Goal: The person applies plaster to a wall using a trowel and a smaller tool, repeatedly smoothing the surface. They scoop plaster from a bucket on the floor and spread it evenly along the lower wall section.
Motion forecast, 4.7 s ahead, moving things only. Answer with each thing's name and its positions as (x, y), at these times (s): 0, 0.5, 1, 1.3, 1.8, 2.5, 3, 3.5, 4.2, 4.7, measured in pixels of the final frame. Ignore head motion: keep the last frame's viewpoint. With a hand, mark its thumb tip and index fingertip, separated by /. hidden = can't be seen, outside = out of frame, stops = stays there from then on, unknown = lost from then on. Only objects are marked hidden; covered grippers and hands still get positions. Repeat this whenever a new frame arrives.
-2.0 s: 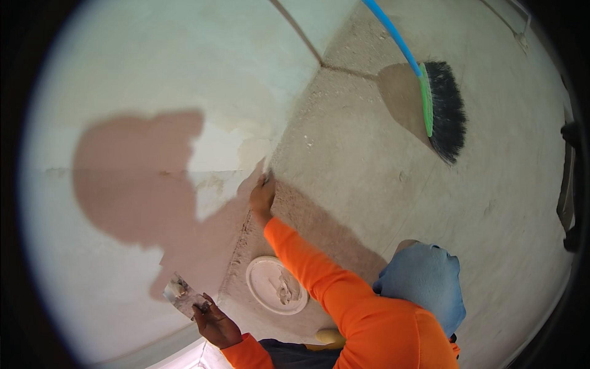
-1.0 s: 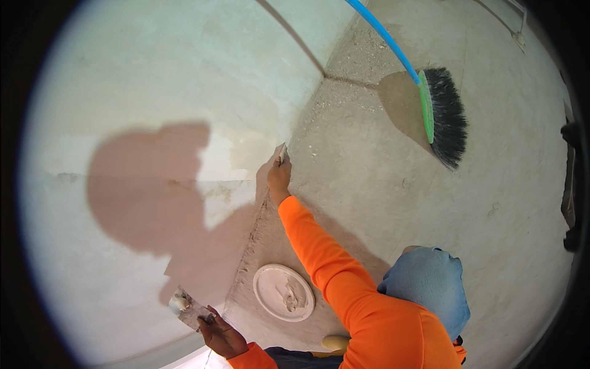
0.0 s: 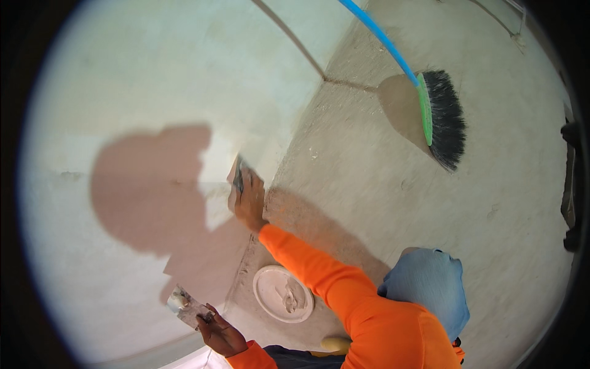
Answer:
metal plastering scraper with dark grip: (237, 172) (243, 139) (290, 137) (208, 166) (271, 113) (262, 176) (274, 175) (273, 178) (215, 163) (284, 167)
right hand: (241, 183)/(249, 163) (236, 152)/(248, 139) (279, 140)/(286, 132) (218, 180)/(220, 159) (269, 118)/(270, 109) (257, 188)/(264, 174) (267, 178)/(271, 173) (268, 180)/(274, 174) (211, 175)/(223, 161) (277, 174)/(286, 166)

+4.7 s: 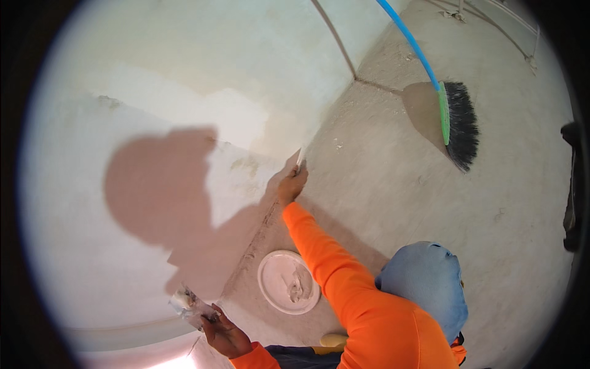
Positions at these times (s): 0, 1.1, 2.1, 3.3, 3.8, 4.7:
metal plastering scraper with dark grip: (300, 160) (233, 182) (210, 170) (207, 277) (272, 150) (205, 118)
wide plaster-smeared metal scraper: (191, 307) (192, 303) (190, 301) (207, 292) (177, 304) (175, 309)
left hand: (200, 320)/(194, 305) (202, 319)/(195, 303) (202, 317)/(195, 302) (202, 301)/(192, 295) (190, 311)/(181, 306) (189, 317)/(184, 310)
right hand: (293, 166)/(302, 159) (232, 194)/(242, 174) (209, 176)/(216, 159) (208, 275)/(200, 269) (268, 157)/(274, 148) (190, 127)/(207, 115)

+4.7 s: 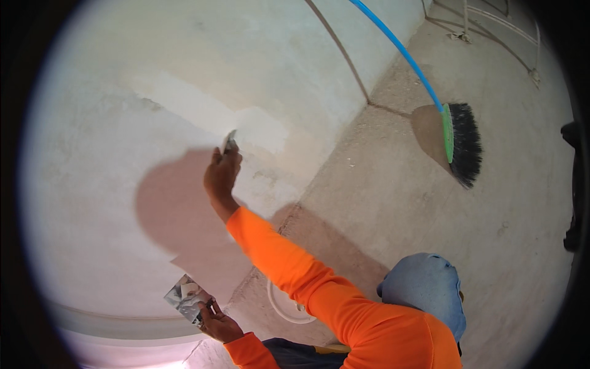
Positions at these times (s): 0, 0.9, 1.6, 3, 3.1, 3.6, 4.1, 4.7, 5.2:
metal plastering scraper with dark grip: (229, 142) (274, 174) (184, 107) (282, 150) (268, 140) (175, 169) (239, 192) (226, 148) (297, 186)
right hand: (216, 148)/(230, 140) (261, 178)/(269, 169) (163, 115)/(190, 112) (278, 152)/(282, 148) (260, 142)/(268, 138) (185, 188)/(188, 162) (239, 206)/(245, 184) (214, 157)/(225, 148) (293, 188)/(297, 182)

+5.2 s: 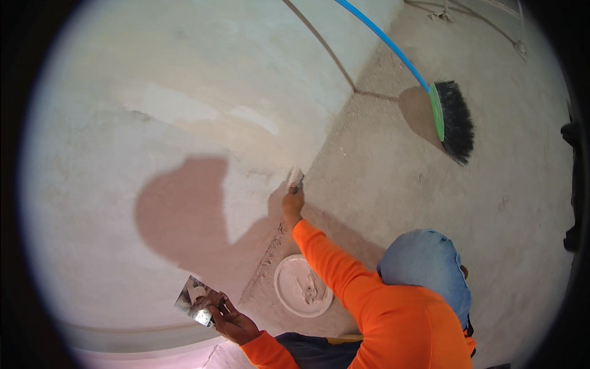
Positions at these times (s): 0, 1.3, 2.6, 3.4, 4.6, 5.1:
metal plastering scraper with dark grip: (295, 180) (207, 153) (241, 112) (223, 152) (277, 142) (241, 130)
right hand: (291, 182)/(295, 176) (195, 165)/(201, 155) (231, 122)/(245, 113) (229, 164)/(234, 138) (264, 148)/(271, 139) (236, 145)/(247, 126)

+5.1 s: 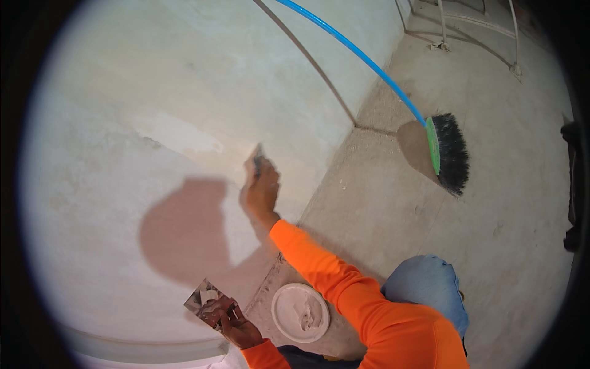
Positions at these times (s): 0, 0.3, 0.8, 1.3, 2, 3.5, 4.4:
metal plastering scraper with dark grip: (258, 158) (232, 168) (221, 151) (293, 168) (246, 168) (283, 207) (230, 203)
right hand: (253, 171)/(263, 155) (239, 181)/(243, 161) (224, 169)/(227, 147) (288, 177)/(299, 166) (243, 181)/(252, 168) (274, 211)/(282, 201) (228, 214)/(229, 195)

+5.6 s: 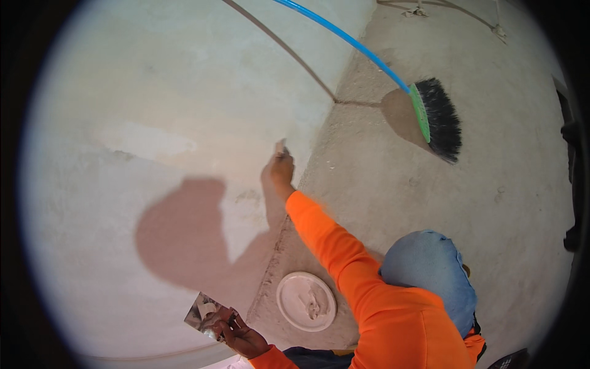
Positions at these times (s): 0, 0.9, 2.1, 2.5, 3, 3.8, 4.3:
metal plastering scraper with dark grip: (281, 149) (230, 166) (281, 191) (248, 179) (279, 185) (253, 179) (282, 204)
right hand: (279, 153)/(283, 149) (236, 179)/(240, 165) (278, 195)/(281, 188) (242, 188)/(252, 178) (276, 197)/(283, 180) (249, 186)/(256, 179) (279, 203)/(281, 197)

